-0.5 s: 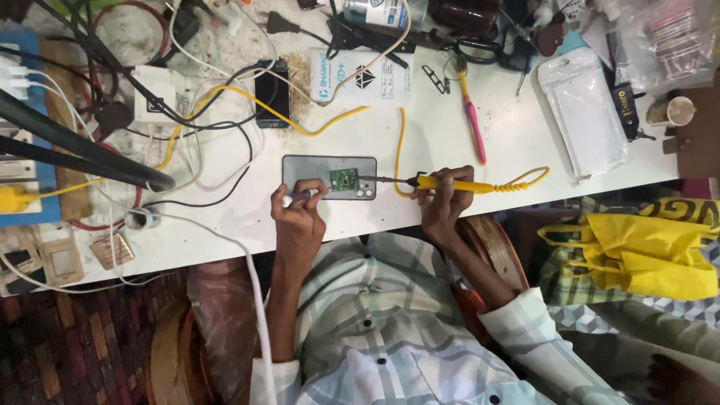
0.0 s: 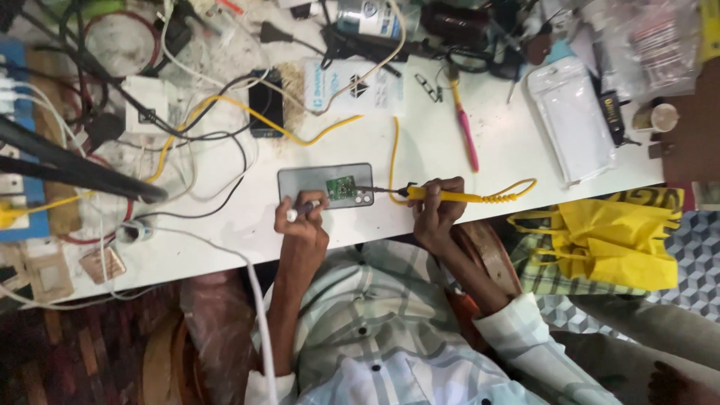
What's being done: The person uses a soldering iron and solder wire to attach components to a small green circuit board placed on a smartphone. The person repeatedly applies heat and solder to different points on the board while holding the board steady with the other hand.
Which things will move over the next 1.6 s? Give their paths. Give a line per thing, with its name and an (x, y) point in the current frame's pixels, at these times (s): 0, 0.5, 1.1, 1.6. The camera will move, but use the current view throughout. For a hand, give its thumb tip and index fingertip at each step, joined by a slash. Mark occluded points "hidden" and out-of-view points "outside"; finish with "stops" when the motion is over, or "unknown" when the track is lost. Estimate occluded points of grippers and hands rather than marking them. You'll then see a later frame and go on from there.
yellow soldering iron: (432, 195) (436, 190) (430, 176) (411, 183)
grey smartphone: (324, 187) (342, 186) (347, 191) (347, 191)
small green circuit board: (341, 188) (354, 179) stops
small white-capped screwdriver: (305, 208) (342, 217) hidden hidden
left hand: (312, 212)/(298, 201) (347, 215)/(353, 208) (297, 207)/(305, 169) (302, 212)/(306, 172)
right hand: (436, 185)/(436, 188) (438, 181)/(441, 183) (417, 162)/(424, 172) (384, 183)/(384, 175)

